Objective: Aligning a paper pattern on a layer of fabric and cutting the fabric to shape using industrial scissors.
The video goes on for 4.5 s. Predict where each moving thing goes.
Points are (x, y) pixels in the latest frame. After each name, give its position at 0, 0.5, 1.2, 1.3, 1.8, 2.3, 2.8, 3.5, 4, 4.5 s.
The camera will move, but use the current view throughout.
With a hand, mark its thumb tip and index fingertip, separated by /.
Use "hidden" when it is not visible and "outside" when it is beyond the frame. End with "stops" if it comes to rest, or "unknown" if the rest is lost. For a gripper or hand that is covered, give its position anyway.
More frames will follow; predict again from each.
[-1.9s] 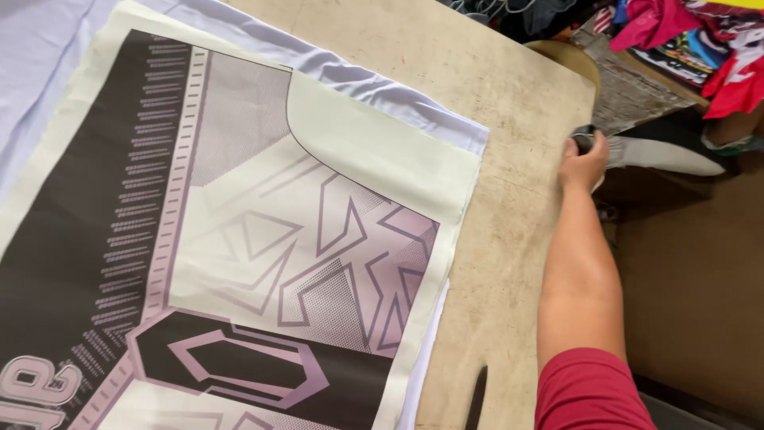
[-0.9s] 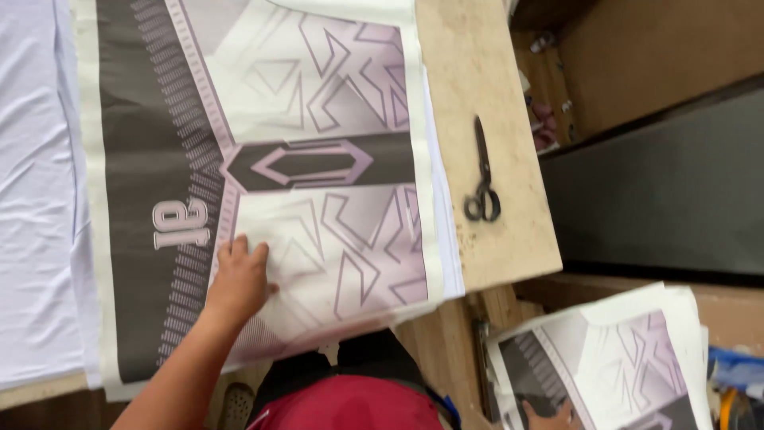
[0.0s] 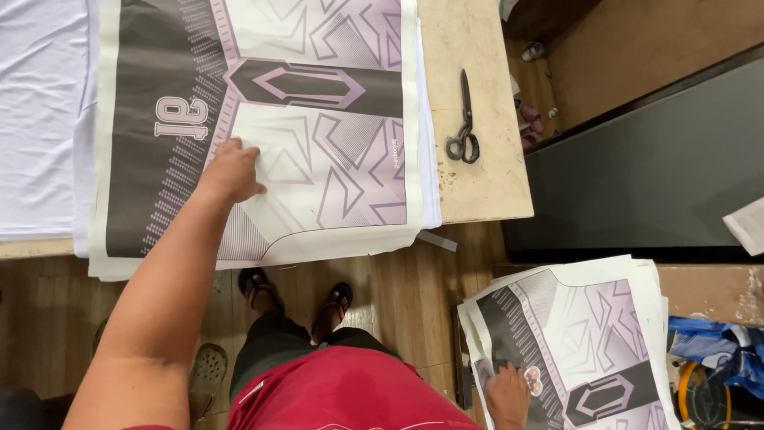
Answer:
green-backed pattern sheets with heart logo: (579, 364) (582, 383) (591, 379) (593, 378) (596, 383) (585, 387) (580, 368) (675, 369) outside (281, 93)
left hand: (265, 191)/(255, 157) (263, 189)/(252, 163) (265, 189)/(256, 149) (265, 189)/(256, 149) (265, 189)/(255, 150) (263, 189)/(255, 153) (259, 188)/(252, 150) (259, 197)/(249, 156) (267, 192)/(260, 154) (152, 52)/(190, 61)
right hand: (501, 381)/(502, 379) (517, 392)/(520, 380) (523, 403)/(510, 361) (524, 405)/(510, 364) (475, 388)/(505, 380) (499, 401)/(496, 390) (562, 407)/outside (640, 420)/outside (745, 337)/(747, 332) (185, 263)/(182, 251)

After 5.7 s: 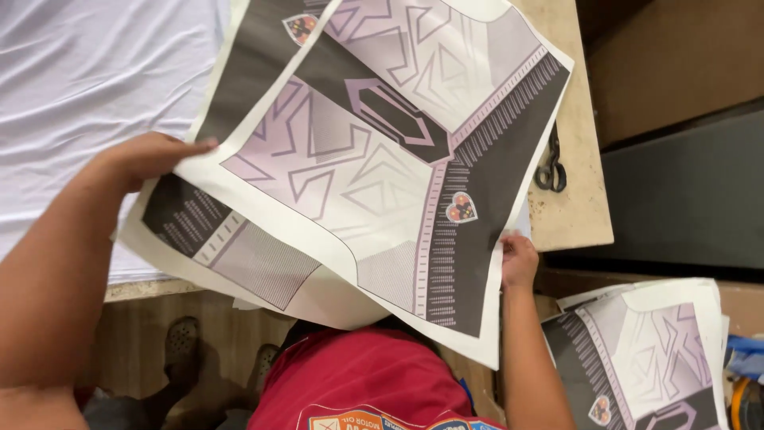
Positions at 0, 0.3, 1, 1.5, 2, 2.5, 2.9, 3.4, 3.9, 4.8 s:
green-backed pattern sheets with heart logo: (382, 143) (362, 140) (364, 128) (365, 139) (362, 141) (370, 134) (369, 127) (368, 133) (382, 118) outside
printed pattern sheet with number 16: (245, 257) (245, 257) (245, 257) (245, 257) (245, 257) (245, 257) (411, 336) (404, 330) (437, 193) hidden
layered white fabric piece: (523, 219) (523, 219) (523, 219) (523, 219) (523, 219) (523, 219) (527, 165) (526, 185) (441, 254) (348, 37)
left hand: (207, 144)/(205, 163) (167, 225)/(168, 229) (242, 279)/(223, 254) (256, 268)/(221, 259) (246, 262)/(225, 257) (217, 281)/(187, 308) (239, 299)/(254, 265) (262, 298)/(259, 282) (252, 221)/(220, 187) (397, 133)/(388, 105)
right hand: (514, 237)/(512, 243) (482, 229)/(506, 219) (499, 178)/(509, 174) (506, 198)/(523, 169) (509, 232)/(522, 196) (530, 245)/(540, 247) (509, 250)/(494, 242) (501, 258)/(500, 253) (590, 178)/(568, 173) outside

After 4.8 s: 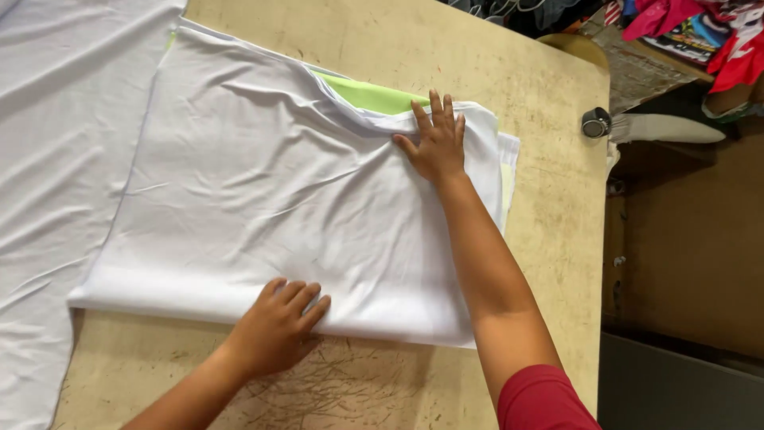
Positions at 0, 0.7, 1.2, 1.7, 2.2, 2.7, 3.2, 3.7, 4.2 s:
large black scissors: (535, 424) (535, 424) (535, 424) (535, 424) (538, 417) outside outside outside outside
green-backed pattern sheets with heart logo: (376, 97) (395, 194) (401, 195) (394, 246) (386, 262) stops
layered white fabric piece: (298, 197) (276, 270) (279, 274) (255, 261) (234, 288) (235, 342) (238, 359) (240, 360) (241, 343)
left hand: (325, 340)/(326, 298) (192, 361)/(212, 349) (176, 287)/(134, 271) (153, 201)/(144, 184) outside/(379, 401) outside (385, 429)/(383, 422) outside/(385, 424) (380, 393)/(376, 391)
right hand: (395, 140)/(413, 104) (394, 241)/(430, 220) (392, 253)/(435, 233) (365, 320)/(405, 307) (514, 425)/(532, 420) outside outside outside outside

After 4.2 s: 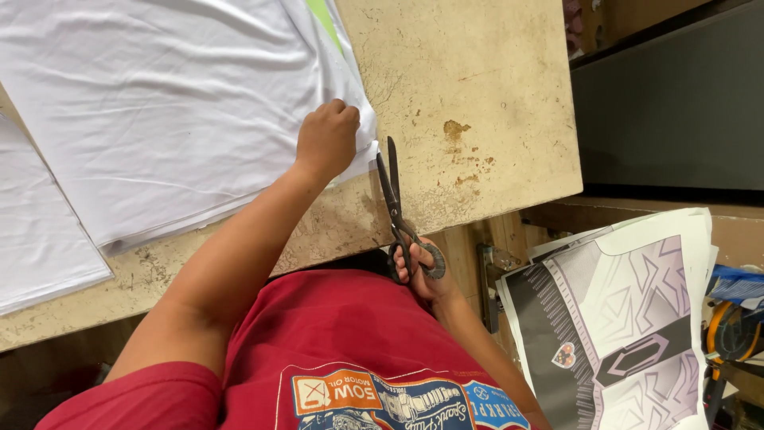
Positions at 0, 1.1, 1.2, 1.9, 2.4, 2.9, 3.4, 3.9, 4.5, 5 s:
large black scissors: (398, 219) (404, 211) (402, 214) (387, 154) outside outside outside (396, 182) (411, 213) (404, 223)
layered white fabric piece: (191, 96) (187, 81) (188, 82) (181, 73) (159, 30) (150, 20) (156, 22) (168, 68) (182, 98) (181, 107)
left hand: (354, 124)/(350, 123) (367, 151)/(367, 151) (371, 151)/(369, 157) (377, 174)/(370, 180) (372, 190)/(363, 189) (374, 186)/(366, 189) (336, 159)/(336, 149) (323, 153)/(327, 147) (355, 165)/(346, 140) (358, 160)/(350, 153)
right hand: (411, 242)/(399, 251) (426, 241)/(406, 250) (421, 242)/(404, 251) (401, 183)/(391, 195) outside/(338, 28) outside outside (401, 218)/(409, 221) (411, 248)/(418, 250) (418, 253)/(414, 257)

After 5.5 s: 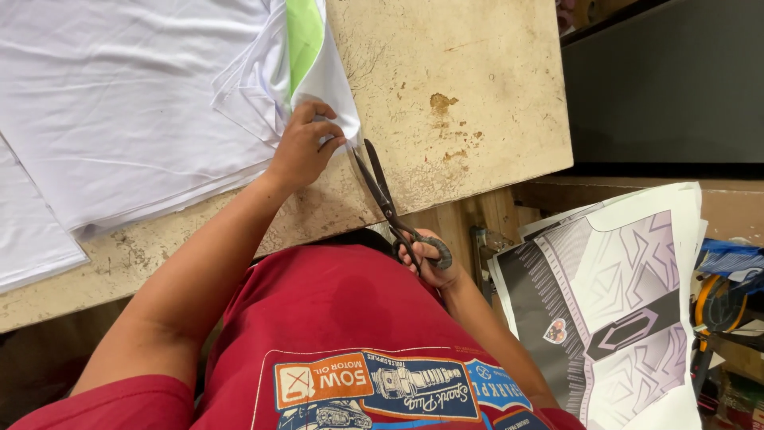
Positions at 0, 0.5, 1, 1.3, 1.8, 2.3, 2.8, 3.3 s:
large black scissors: (392, 215) (385, 185) (373, 167) (365, 123) outside outside outside (444, 29)
layered white fabric piece: (167, 84) (164, 75) (154, 68) (140, 60) (118, 12) (123, 4) (133, 23) outside
left hand: (344, 138)/(339, 137) (347, 142)/(342, 140) (348, 146)/(345, 149) (344, 148)/(338, 154) (348, 160)/(340, 163) (353, 163)/(343, 170) (359, 163)/(351, 168) (334, 157)/(336, 156)
right hand: (411, 239)/(403, 246) (404, 219)/(389, 221) (389, 200)/(378, 208) (384, 146)/(370, 161) outside/(321, 6) outside outside (446, 73)/(454, 56)

